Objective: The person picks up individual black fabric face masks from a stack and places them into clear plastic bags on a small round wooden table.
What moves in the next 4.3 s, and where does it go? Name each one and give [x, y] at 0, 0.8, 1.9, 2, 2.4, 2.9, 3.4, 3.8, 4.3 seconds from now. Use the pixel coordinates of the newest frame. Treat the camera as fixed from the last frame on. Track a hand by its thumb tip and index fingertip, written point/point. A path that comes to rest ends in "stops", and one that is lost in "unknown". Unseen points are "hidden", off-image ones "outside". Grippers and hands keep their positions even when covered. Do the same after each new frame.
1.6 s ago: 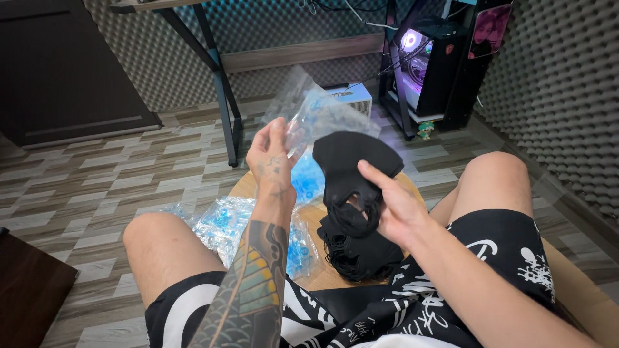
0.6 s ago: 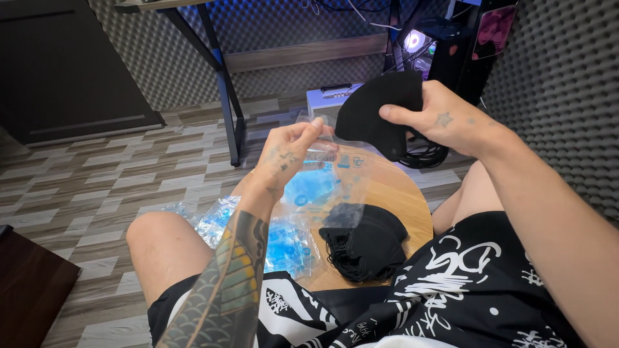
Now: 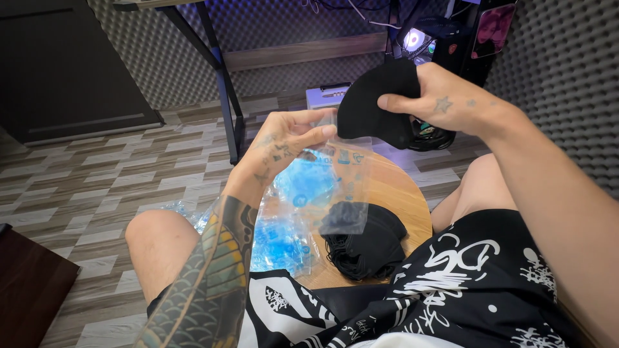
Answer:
clear plastic bag: [331, 184] [321, 176] [325, 191] [330, 197] [332, 189] [339, 197] [332, 194] [312, 158] [361, 189]
bunch of black face masks: [382, 104] [369, 112] [337, 193] [340, 198] [342, 191] [342, 200] [333, 199] [315, 163] [362, 191]
left hand: [334, 129]/[341, 112] [336, 127]/[333, 122] [350, 117]/[347, 138] [351, 112]/[345, 128] [330, 191]/[327, 178] [351, 185]/[347, 168] [349, 184]/[343, 159] [312, 154]/[291, 149] [351, 180]/[333, 179]
right hand: [376, 102]/[391, 116] [363, 115]/[389, 114] [336, 178]/[333, 176] [335, 174]/[336, 175] [343, 161]/[331, 168] [339, 175]/[333, 185] [338, 156]/[342, 180] [378, 146]/[374, 150] [370, 179]/[371, 183]

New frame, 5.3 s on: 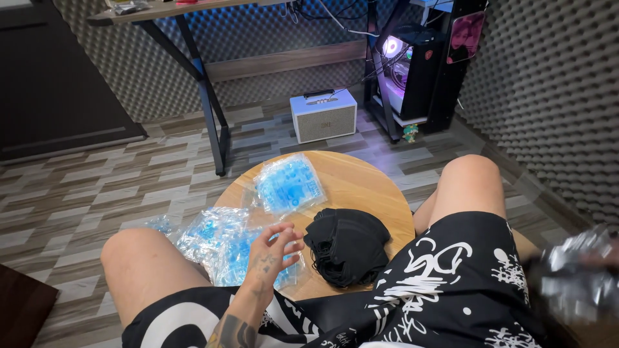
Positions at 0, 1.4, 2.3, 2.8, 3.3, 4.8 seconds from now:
black fabric face mask: hidden hidden [353, 239] [353, 239] [349, 229] [302, 226]
left hand: [293, 227]/[294, 226] [301, 237]/[306, 240] [292, 237]/[298, 237] [299, 244]/[304, 244] [310, 234]/[308, 232] [292, 221]/[302, 224]

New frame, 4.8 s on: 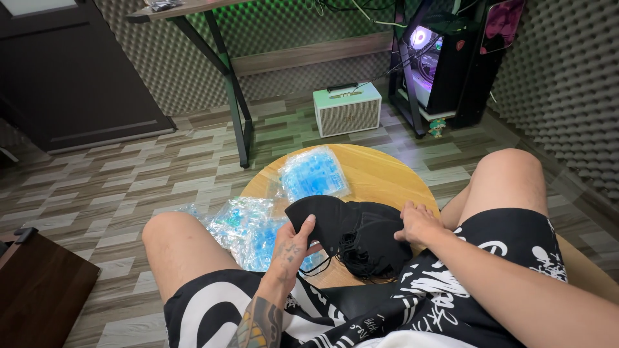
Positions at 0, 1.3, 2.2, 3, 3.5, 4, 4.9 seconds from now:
black fabric face mask: [379, 235] [336, 216] [326, 220] [326, 222] [323, 222] [323, 220] hidden
black fabric face mask: hidden hidden [378, 236] [378, 236] [377, 232] [376, 168] [338, 215]
left hand: [314, 214]/[323, 217] [326, 215]/[332, 210] [316, 216]/[324, 211] [319, 218]/[330, 217] [317, 220]/[327, 218] [312, 218]/[317, 209] [316, 208]/[338, 213]
right hand: [397, 236]/[403, 218] [354, 203]/[357, 199] [384, 225]/[388, 219] [394, 243]/[400, 233] [399, 223]/[402, 216] [400, 165]/[398, 163] [353, 198]/[361, 197]

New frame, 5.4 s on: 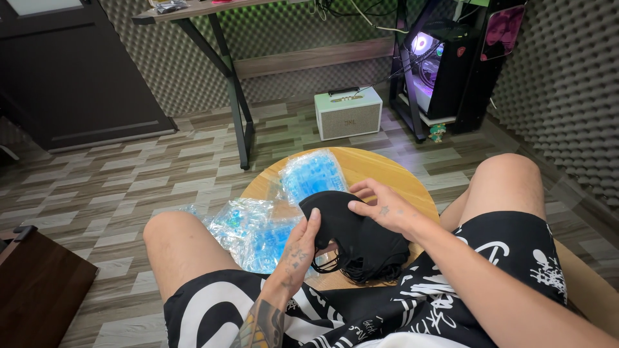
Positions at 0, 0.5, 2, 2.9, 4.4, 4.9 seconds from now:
black fabric face mask: [336, 217] [330, 216] [322, 216] hidden hidden hidden
black fabric face mask: [382, 243] [382, 243] [378, 229] [337, 218] [321, 214] [322, 216]
left hand: [317, 209]/[340, 214] [326, 219]/[336, 218] [313, 220]/[321, 214] [326, 217]/[340, 214] [315, 220]/[324, 216] [317, 222]/[326, 217]
right hand: [350, 203]/[351, 194] [359, 202]/[354, 200] [400, 209]/[397, 208] [355, 205]/[357, 200] [392, 234]/[402, 224] [385, 249]/[406, 226]

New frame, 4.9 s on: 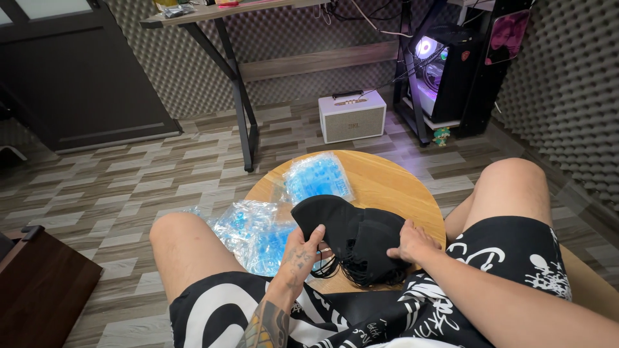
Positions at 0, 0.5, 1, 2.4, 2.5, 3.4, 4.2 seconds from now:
black fabric face mask: [377, 241] [378, 239] [382, 204] [338, 217] [337, 217] [327, 216] [322, 219]
left hand: [321, 225]/[330, 220] [321, 226]/[330, 221] [316, 225]/[319, 216] [332, 219]/[340, 216] [331, 219]/[339, 214] [329, 217]/[331, 219] [320, 221]/[322, 219]
right hand: [388, 252]/[409, 230] [400, 240]/[404, 235] [404, 195]/[406, 193] [353, 202]/[355, 196] [353, 200]/[351, 191] [377, 212]/[379, 210] [388, 252]/[403, 237]

